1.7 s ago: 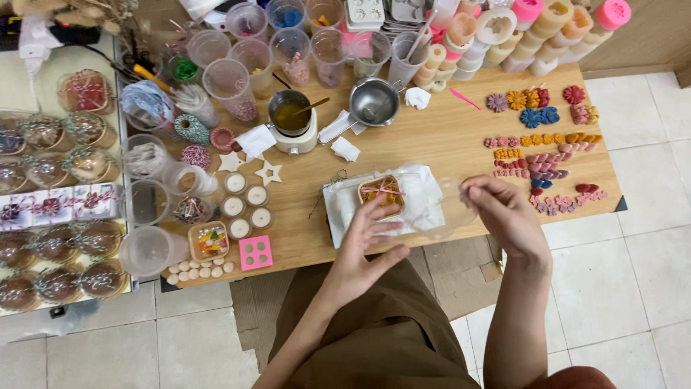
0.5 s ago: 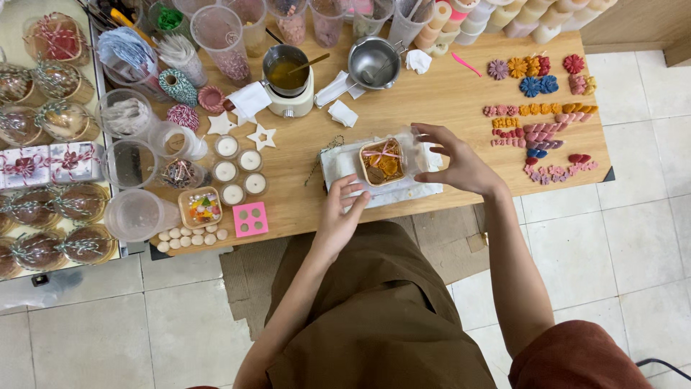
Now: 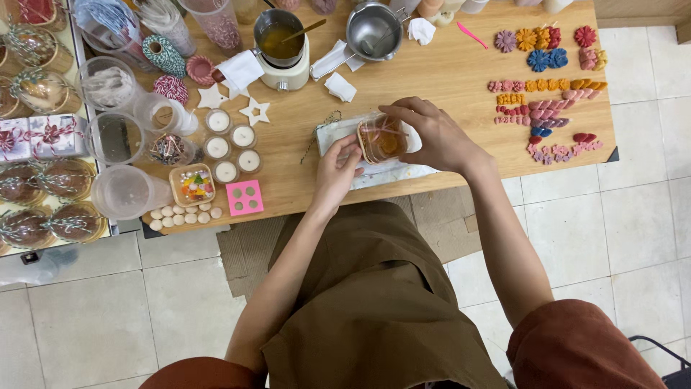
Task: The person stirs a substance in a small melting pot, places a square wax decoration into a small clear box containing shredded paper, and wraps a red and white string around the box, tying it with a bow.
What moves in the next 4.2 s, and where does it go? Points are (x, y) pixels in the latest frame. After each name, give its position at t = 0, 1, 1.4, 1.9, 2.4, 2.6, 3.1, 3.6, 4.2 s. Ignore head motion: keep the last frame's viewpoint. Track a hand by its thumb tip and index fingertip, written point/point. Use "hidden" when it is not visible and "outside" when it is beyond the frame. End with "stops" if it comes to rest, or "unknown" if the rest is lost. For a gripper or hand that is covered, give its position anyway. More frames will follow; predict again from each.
clear plastic box lid: (387, 134) (384, 137) (385, 135) (385, 136) (385, 137) (385, 136) (384, 135) (384, 139) (377, 147)
left hand: (357, 151)/(355, 136) (369, 160)/(359, 138) (369, 165)/(358, 121) (369, 166)/(360, 122) (372, 167)/(361, 121) (374, 167)/(360, 121) (373, 165)/(361, 121) (373, 168)/(361, 121) (360, 157)/(351, 131)
right hand: (402, 162)/(382, 108) (400, 162)/(373, 113) (411, 158)/(396, 108) (416, 153)/(409, 141) (414, 151)/(410, 146) (414, 151)/(409, 146) (419, 154)/(411, 152) (417, 157)/(410, 158) (424, 149)/(424, 136)

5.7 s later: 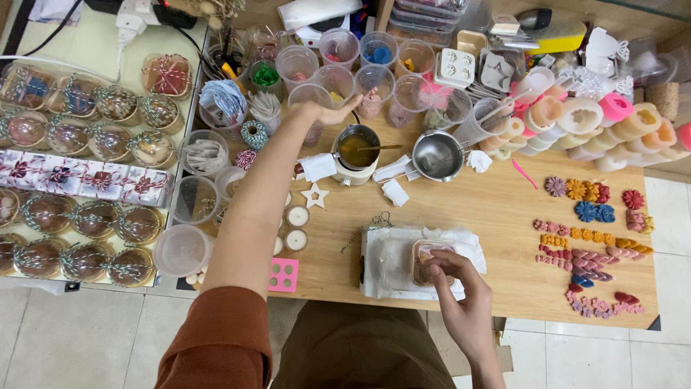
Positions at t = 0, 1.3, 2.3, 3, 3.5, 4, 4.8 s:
red and white string: hidden (298, 52) (337, 115) (434, 237) (439, 290) (368, 304) (397, 306)
left hand: (360, 111)/(331, 87) (308, 50)/(309, 42) (318, 80)/(317, 82) (297, 76)/(315, 80) (398, 258)/(448, 272) (326, 256)/(341, 257) (371, 282)/(389, 289)
right hand: (434, 270)/(434, 255) (407, 241)/(417, 206) (341, 120)/(333, 133) (521, 204)/(496, 239) (501, 316)/(494, 335) (430, 359)/(430, 373) (441, 346)/(439, 348)

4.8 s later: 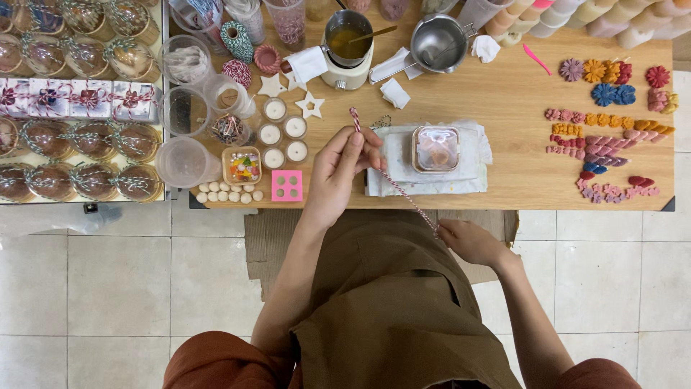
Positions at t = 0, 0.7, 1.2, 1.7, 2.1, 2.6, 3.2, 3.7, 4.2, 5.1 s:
red and white string: (393, 184) (385, 143) (416, 151) (418, 155) (414, 163) (389, 166) (394, 163) (457, 176) (448, 187) (453, 145)
left hand: (356, 137)/(376, 146) (388, 148)/(407, 156) (420, 162)/(442, 163) (420, 163)/(441, 166) (410, 157)/(428, 172) (343, 129)/(364, 132) (238, 137)/(249, 139) (319, 182)/(312, 176) (437, 148)/(433, 133) (433, 149)/(431, 123)
right hand: (441, 230)/(441, 234) (458, 213)/(449, 198) (424, 181)/(430, 164) (421, 180)/(424, 166) (416, 188)/(414, 176) (438, 194)/(423, 183) (547, 174)/(544, 203) (530, 176)/(529, 205) (475, 163)/(473, 175) (465, 141)/(468, 143)

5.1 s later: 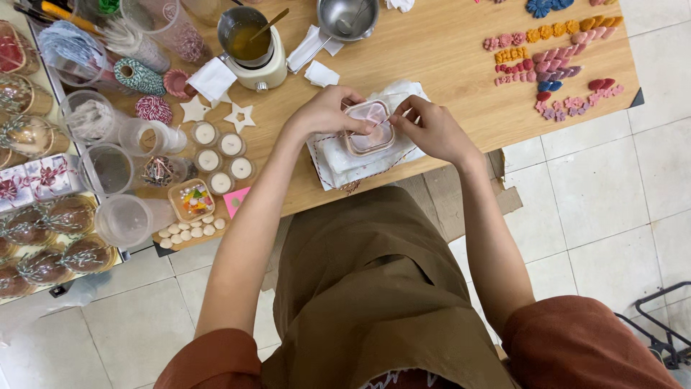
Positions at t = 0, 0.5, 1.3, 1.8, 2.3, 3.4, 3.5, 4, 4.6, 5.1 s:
small square box with wax decoration: (368, 129) (370, 130) (373, 175) (336, 132) (322, 131) (344, 168) (342, 172) (344, 178) (359, 167) (356, 149)
clear plastic box lid: (368, 125) (370, 127) (373, 174) (336, 129) (321, 128) (344, 166) (342, 170) (344, 176) (359, 165) (356, 147)
red and white string: (387, 123) (382, 127) (367, 162) (333, 126) (327, 140) (342, 164) (341, 167) (342, 173) (361, 163) (355, 146)
left hand: (368, 133)/(363, 105) (370, 134)/(368, 102) (372, 176)/(368, 158) (334, 131)/(322, 119) (322, 129)/(309, 125) (340, 167)/(328, 147) (339, 169)/(332, 153) (343, 175)/(333, 164) (325, 159)/(340, 185) (340, 144)/(337, 128)
right hand: (392, 118)/(400, 117) (385, 136)/(393, 122) (390, 139)/(387, 138) (358, 157)/(359, 157) (352, 178)/(354, 174) (361, 190)/(350, 175) (366, 189)/(355, 182) (386, 149)/(364, 163) (372, 168)/(366, 148) (367, 148)/(373, 140)

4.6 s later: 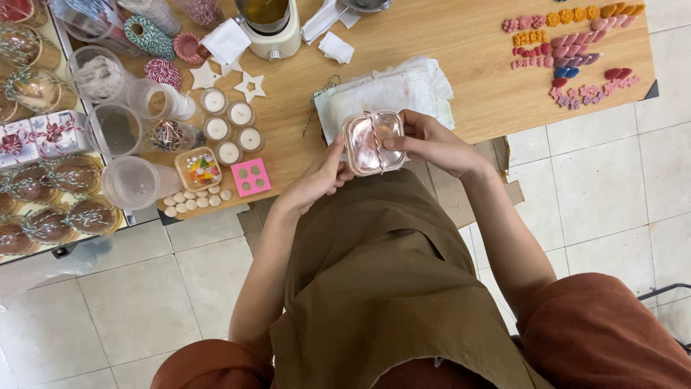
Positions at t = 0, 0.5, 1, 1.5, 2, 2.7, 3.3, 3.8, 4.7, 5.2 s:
small square box with wax decoration: (374, 144) (372, 125) (371, 108) stops
clear plastic box lid: (374, 142) (372, 123) (371, 105) stops
red and white string: (375, 140) (370, 123) (368, 106) (369, 102) (359, 104) (368, 97) (390, 80) (360, 79) (362, 92) (368, 97)
left hand: (340, 134)/(351, 164) (356, 119)/(353, 104) (355, 96)/(336, 80) (303, 109)/(290, 121) (307, 117)/(299, 133) (308, 94)/(305, 115) (403, 100)/(402, 83) (382, 91)/(384, 84) (359, 93)/(356, 86) (363, 97)/(364, 91)
right hand: (388, 143)/(381, 125) (383, 125)/(388, 119) (406, 101)/(399, 102) (434, 76)/(437, 64) (387, 140)/(380, 72) (407, 90)/(409, 48) (420, 71)/(408, 40) (388, 70)/(375, 54) (418, 84)/(407, 79) (376, 81)/(370, 69)

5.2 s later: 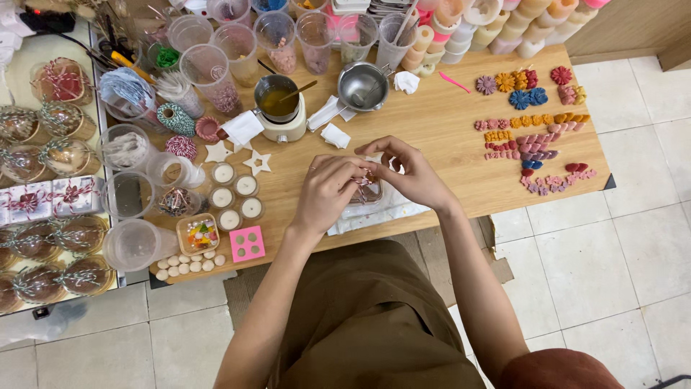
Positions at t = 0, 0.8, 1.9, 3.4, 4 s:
left hand: (361, 178)/(362, 173) (325, 212)/(322, 210) (336, 192)/(334, 196) (320, 196)/(322, 203) (342, 194)/(333, 194)
right hand: (371, 165)/(367, 156) (400, 151)/(401, 154) (392, 182)/(384, 168) (371, 167)/(375, 163) (373, 173)/(379, 167)

